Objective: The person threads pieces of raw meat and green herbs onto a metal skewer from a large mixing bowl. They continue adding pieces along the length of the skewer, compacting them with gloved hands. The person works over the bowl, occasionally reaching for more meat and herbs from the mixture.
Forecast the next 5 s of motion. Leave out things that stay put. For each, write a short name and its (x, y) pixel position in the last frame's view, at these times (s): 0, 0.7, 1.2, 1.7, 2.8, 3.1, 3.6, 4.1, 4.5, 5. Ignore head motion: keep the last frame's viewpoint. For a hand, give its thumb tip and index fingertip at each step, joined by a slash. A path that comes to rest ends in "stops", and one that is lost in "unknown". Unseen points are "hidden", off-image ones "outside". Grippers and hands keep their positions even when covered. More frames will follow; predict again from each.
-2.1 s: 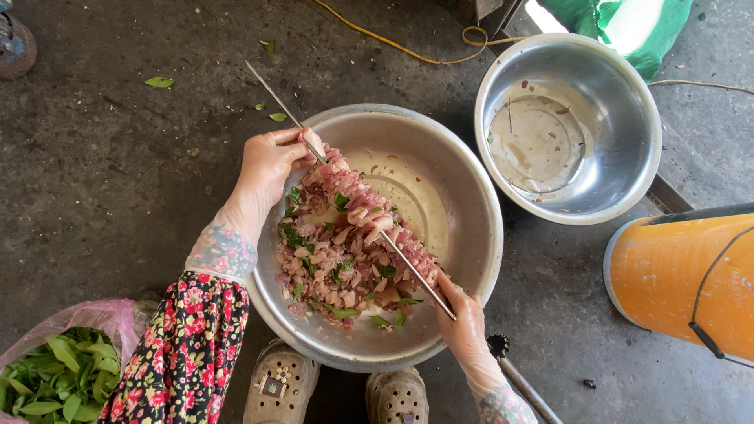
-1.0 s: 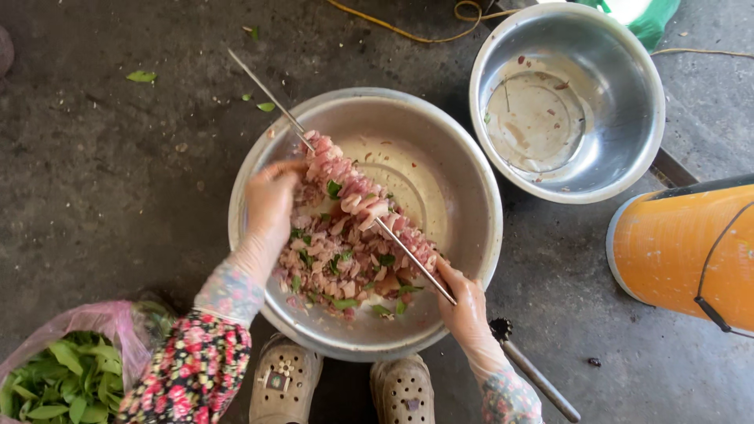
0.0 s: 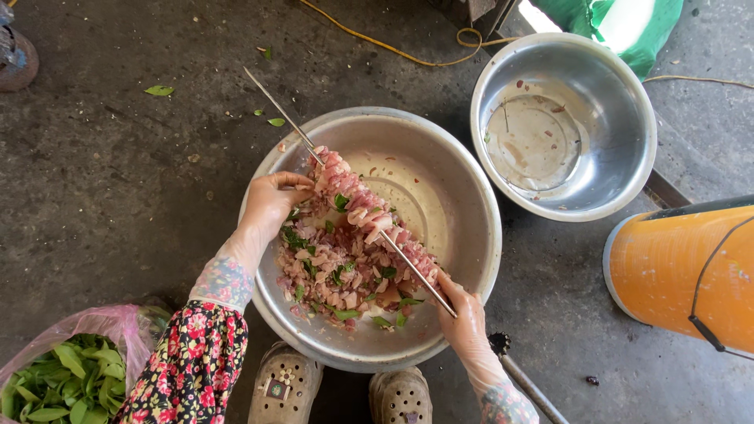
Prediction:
green herb leaf: hidden hidden hidden hidden (299, 135) (301, 143) (283, 139) (297, 138) (287, 140) (284, 133)
left hand: (308, 192)/(310, 184) (294, 134)/(301, 133) (304, 146)/(313, 141) (381, 274)/(380, 269) (288, 134)/(289, 131) (299, 151)/(302, 149) (279, 139)/(277, 136) (293, 146)/(295, 141) (281, 138)/(278, 133) (274, 130)/(278, 128)

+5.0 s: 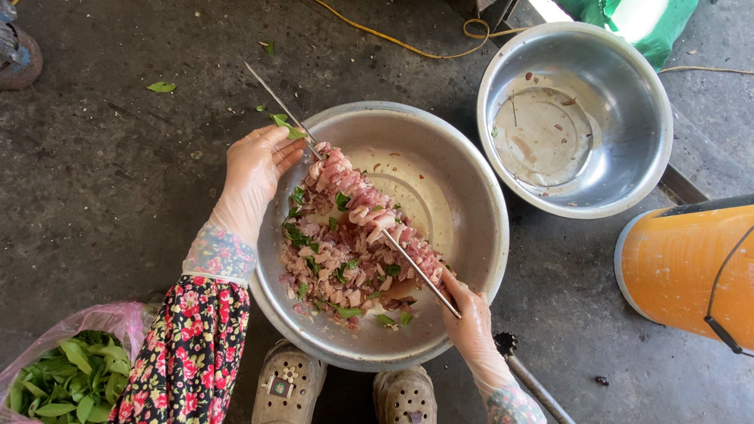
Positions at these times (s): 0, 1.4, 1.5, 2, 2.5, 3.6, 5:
green herb leaf: (292, 132) (316, 157) (316, 157) (316, 157) (316, 157) hidden hidden
left hand: (282, 129)/(286, 127) (324, 186)/(330, 186) (345, 254)/(334, 230) (350, 273)/(349, 264) (340, 258)/(342, 253) (310, 143)/(314, 129) (303, 142)/(309, 129)

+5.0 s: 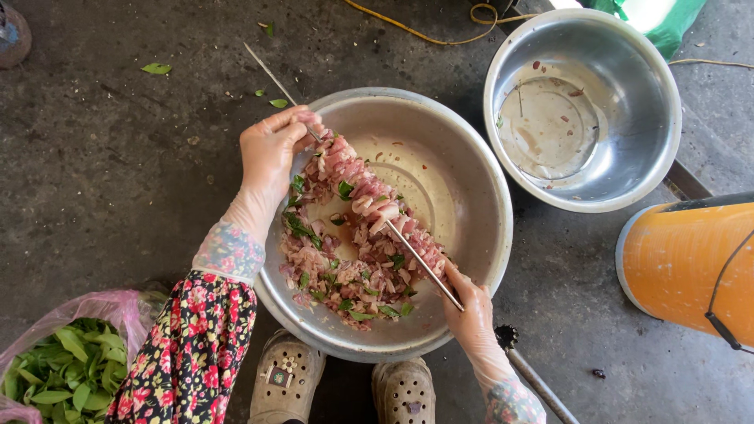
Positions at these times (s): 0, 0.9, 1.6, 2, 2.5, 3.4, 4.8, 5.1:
metal skewer with raw meat: (364, 192) (357, 191) (365, 210) (352, 201) (358, 205) (360, 200) stops
left hand: (302, 127)/(308, 114) (325, 134)/(334, 145) (401, 247)/(397, 234) (320, 250)/(321, 237) (345, 261)/(345, 265) (307, 191)/(313, 181) (353, 175)/(367, 190) (320, 216)/(317, 214)
right hand: (445, 289)/(445, 261) (446, 279)/(443, 257) (436, 288)/(437, 255) (436, 296)/(436, 269) (437, 292)/(441, 274) stops

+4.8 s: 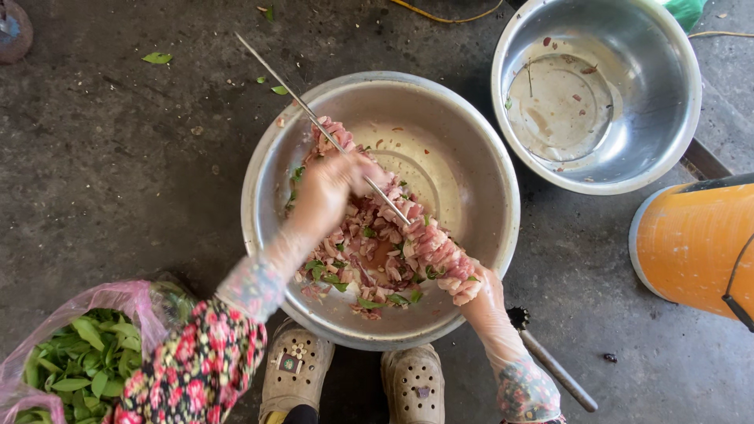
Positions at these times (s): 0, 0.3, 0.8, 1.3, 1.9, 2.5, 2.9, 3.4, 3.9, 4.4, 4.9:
left hand: (360, 156)/(375, 172) (327, 200)/(323, 197) (347, 236)/(348, 236) (350, 211)/(338, 208) (295, 109)/(298, 94) (300, 112)/(309, 99) (369, 214)/(385, 209) (349, 226)/(347, 233) (306, 160)/(316, 152) (303, 92)/(310, 97) (304, 104)/(314, 93)
right hand: (447, 276)/(450, 258) (447, 275)/(449, 262) (441, 275)/(447, 243) (448, 272)/(449, 248) (446, 277)/(450, 258) (444, 277)/(451, 242) (449, 275)/(450, 240) (451, 274)/(452, 240) (449, 274)/(450, 250) (450, 275)/(451, 259) (445, 274)/(451, 238)

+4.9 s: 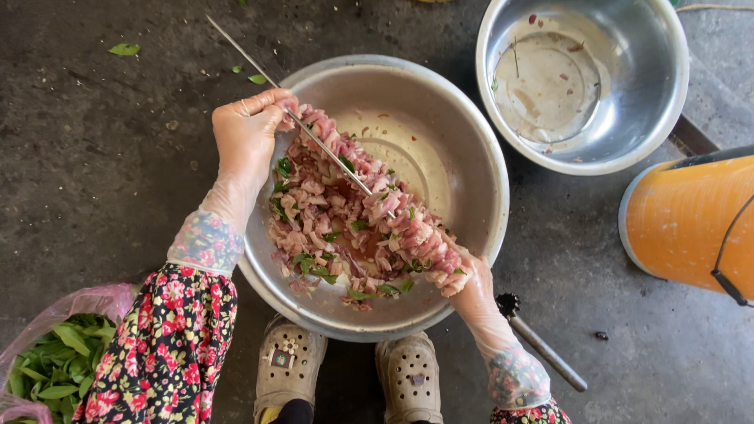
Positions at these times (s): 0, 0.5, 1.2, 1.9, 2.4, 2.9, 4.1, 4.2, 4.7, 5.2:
left hand: (281, 104)/(290, 92) (342, 229)/(355, 219) (327, 190)/(336, 192) (284, 101)/(289, 96) (359, 215)/(374, 196) (328, 215)/(327, 209) (289, 99)/(292, 88) (288, 107)/(298, 95) (350, 195)/(367, 190) (345, 238)/(348, 235)
right hand: (433, 269)/(438, 234) (442, 266)/(437, 232) (433, 269)/(436, 230) (435, 268)/(438, 233) (442, 267)/(439, 230) (442, 267)/(441, 231) (446, 259)/(443, 227) (441, 266)/(441, 231) stops

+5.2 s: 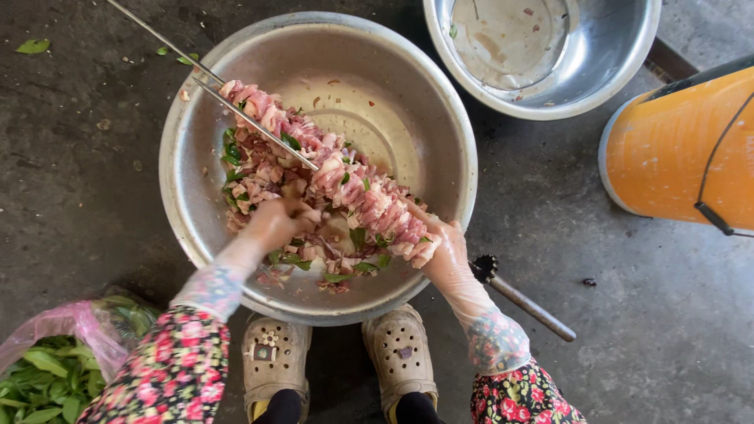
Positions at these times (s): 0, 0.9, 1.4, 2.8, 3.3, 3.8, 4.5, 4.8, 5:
metal skewer with raw meat: (303, 159) (306, 155) (299, 152) (306, 143) (316, 141) (301, 139) stops
left hand: (313, 221)/(316, 218) (188, 68)/(208, 79) (230, 95)/(245, 98) (211, 96)/(199, 70) (201, 67)/(200, 65) (274, 218)/(276, 216) (271, 213)/(280, 204) (208, 121)/(217, 110) (190, 76)/(192, 57)
right hand: (408, 240)/(403, 204) (407, 240)/(405, 203) (410, 236)/(403, 200) (414, 239)/(406, 203) (413, 234)/(417, 222) (409, 237)/(409, 217) (407, 235)/(406, 205) stops

